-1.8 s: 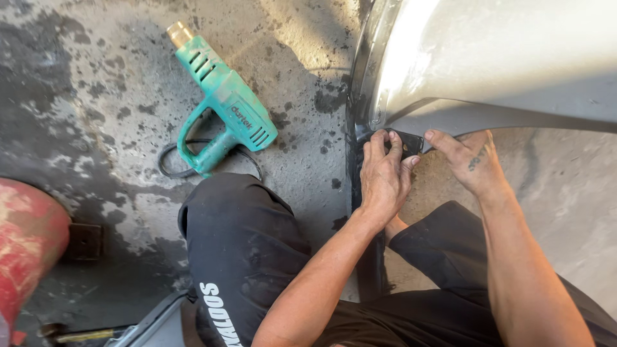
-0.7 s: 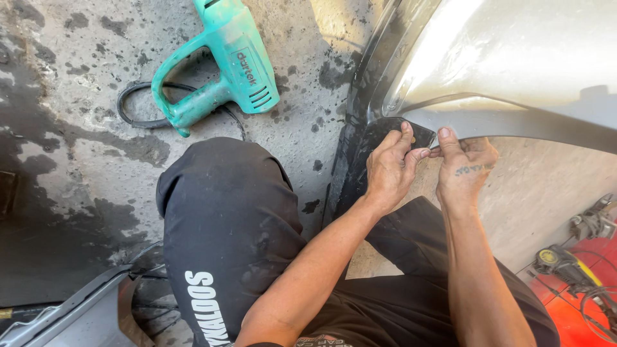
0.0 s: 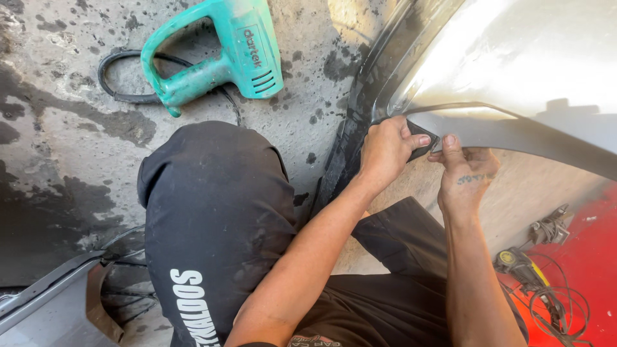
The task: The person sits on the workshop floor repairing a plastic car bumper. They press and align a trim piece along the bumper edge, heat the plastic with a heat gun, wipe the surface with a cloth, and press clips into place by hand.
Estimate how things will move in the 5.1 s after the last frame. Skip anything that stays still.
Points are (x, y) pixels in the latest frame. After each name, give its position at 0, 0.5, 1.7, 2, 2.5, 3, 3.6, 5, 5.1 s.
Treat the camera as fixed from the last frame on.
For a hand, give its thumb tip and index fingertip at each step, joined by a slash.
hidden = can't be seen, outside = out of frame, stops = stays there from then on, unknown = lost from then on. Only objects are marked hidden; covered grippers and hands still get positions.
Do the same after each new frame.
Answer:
silver and black car bumper: (468, 87) (464, 85) (488, 81) (495, 107) (471, 79) (468, 4) (419, 8) (399, 46) (396, 39)
left hand: (428, 139)/(406, 146) (432, 138)/(410, 153) (427, 136)/(413, 147) (418, 154)/(400, 158) (400, 147)/(378, 147) (355, 144)/(342, 153) (362, 146)/(355, 124) (347, 132)/(328, 145) (341, 131)/(319, 146)
right hand: (449, 135)/(451, 130) (450, 132)/(452, 127) (443, 137)/(442, 131) (442, 137)/(423, 154) (424, 140)/(418, 146) (438, 133)/(427, 134) (392, 143)/(387, 148) (412, 135)/(414, 116) (409, 143)/(415, 115)

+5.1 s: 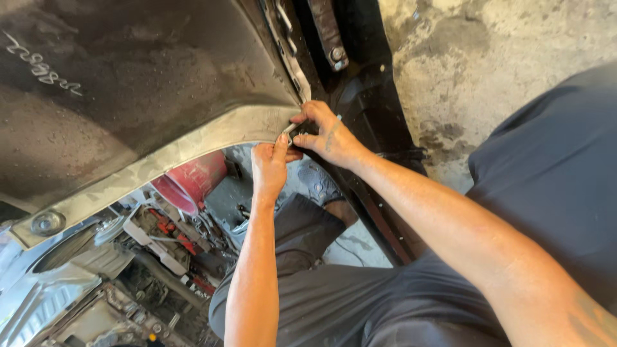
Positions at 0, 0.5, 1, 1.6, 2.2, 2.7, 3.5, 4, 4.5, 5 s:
silver and black car bumper: (231, 82) (241, 85) (239, 92) (239, 89) (245, 97) (257, 90) (285, 79) (353, 67) (403, 51) (398, 61)
left hand: (284, 134)/(295, 145) (272, 137)/(293, 143) (277, 136)/(293, 149) (275, 135)/(293, 142) (277, 136)/(290, 142) (271, 137)/(284, 139) (284, 123)/(295, 124) (314, 81)/(324, 88) (338, 54)/(346, 68) (335, 58)/(347, 69)
right hand: (285, 136)/(285, 112) (288, 138)/(291, 115) (288, 135)/(290, 117) (284, 137)/(289, 117) (286, 136)/(287, 115) (298, 152)/(295, 113) (356, 39)/(373, 7) (417, 30)/(416, 19) (474, 33)/(512, 56) (395, 83)/(407, 85)

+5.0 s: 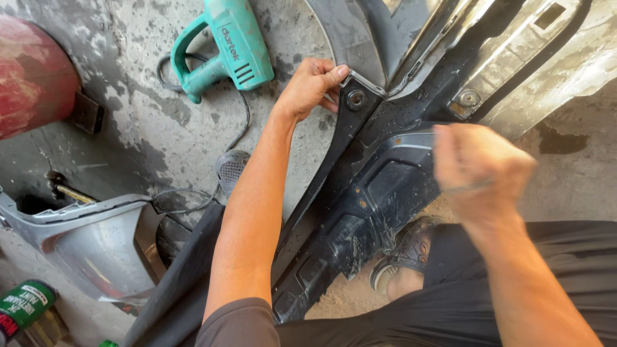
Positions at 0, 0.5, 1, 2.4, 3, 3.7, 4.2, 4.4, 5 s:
silver and black car bumper: (415, 106) (425, 118) (439, 94) (436, 49) (445, 65) (444, 72) (442, 73) (441, 75) (440, 57)
left hand: (353, 62)/(353, 81) (347, 58)/(359, 76) (355, 67)/(360, 77) (360, 71)/(357, 71) (353, 77)/(357, 70) (345, 69)/(357, 72) (346, 64)/(353, 76) (344, 64)/(351, 77) (349, 83)/(358, 76)
right hand: (442, 130)/(447, 138) (362, 82)/(360, 70) (355, 72)/(376, 72) (357, 66)/(377, 62) (352, 70)/(373, 65) (345, 70)/(364, 66) (344, 70)/(358, 67) (343, 69)/(356, 64) (360, 72)/(365, 61)

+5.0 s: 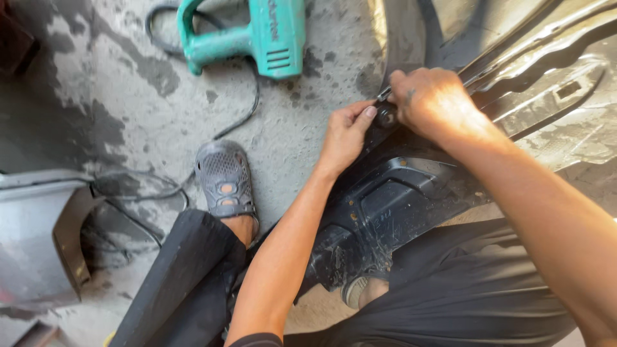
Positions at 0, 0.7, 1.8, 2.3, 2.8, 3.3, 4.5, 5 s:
silver and black car bumper: (472, 106) (479, 108) (481, 101) (488, 89) (487, 103) (488, 118) (459, 142) (452, 136)
left hand: (376, 103)/(384, 98) (378, 99)/(387, 98) (382, 93)/(389, 99) (384, 92)/(391, 98) (382, 84)/(385, 99) (376, 82)/(377, 99) (370, 75)/(372, 91) (371, 74)/(373, 82)
right hand: (392, 96)/(401, 88) (400, 103)/(408, 94) (395, 97)/(408, 94) (398, 99)/(410, 91) (394, 96)/(405, 91) (436, 119)/(426, 100) (482, 109)/(472, 91) (467, 109)/(455, 93)

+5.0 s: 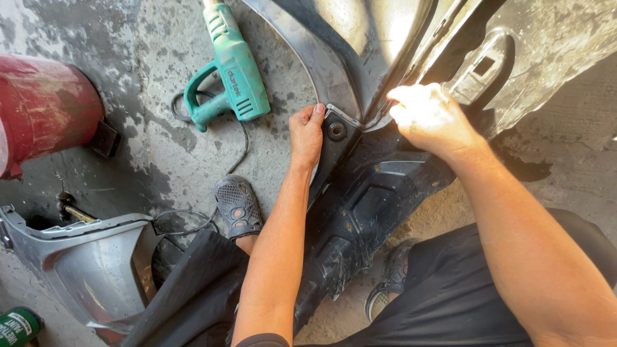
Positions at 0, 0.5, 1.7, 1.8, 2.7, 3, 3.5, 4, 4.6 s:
silver and black car bumper: (395, 130) (420, 112) (405, 102) (404, 99) (389, 80) (389, 80) (371, 87) (375, 51) (364, 32)
teal heat gun: (231, 77) (231, 77) (232, 59) (228, 59) (301, 120) (423, 150) (373, 165) (368, 87) (360, 47)
left hand: (323, 99)/(332, 105) (323, 98)/(331, 108) (265, 73)/(209, 50) (264, 79)/(203, 51) (234, 129)/(252, 109) (287, 84)/(286, 99) (329, 70)/(330, 92) (329, 132)/(329, 139) (321, 178)/(325, 174)
right hand: (395, 104)/(389, 94) (376, 138)/(364, 111) (349, 151)/(349, 122) (336, 159)/(332, 131) (321, 202)/(313, 169) (404, 219)/(390, 189) (350, 228)/(352, 189) (378, 139)/(357, 135) (368, 96)/(351, 104)

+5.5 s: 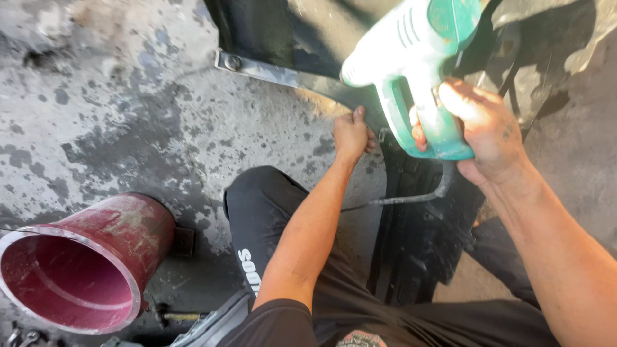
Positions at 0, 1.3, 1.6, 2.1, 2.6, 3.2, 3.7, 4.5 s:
silver and black car bumper: (405, 106) (414, 107) (399, 117) (394, 121) (394, 125) (397, 125) (398, 126) (396, 73)
teal heat gun: (416, 63) (442, 79) (447, 83) (440, 85) (447, 91) (455, 94) (459, 97) (470, 100)
left hand: (362, 106)/(369, 124) (321, 79)/(307, 67) (322, 96)/(310, 70) (323, 98)/(308, 68) (335, 109)/(309, 70) (340, 109)/(309, 72) (335, 111)/(300, 72) (256, 16)/(203, 10)
right hand: (445, 87)/(422, 102) (467, 117)/(445, 121) (472, 120)/(447, 127) (466, 118)/(441, 123) (471, 123)/(448, 129) (481, 126)/(460, 135) (483, 129)/(455, 131) (502, 136)/(467, 139)

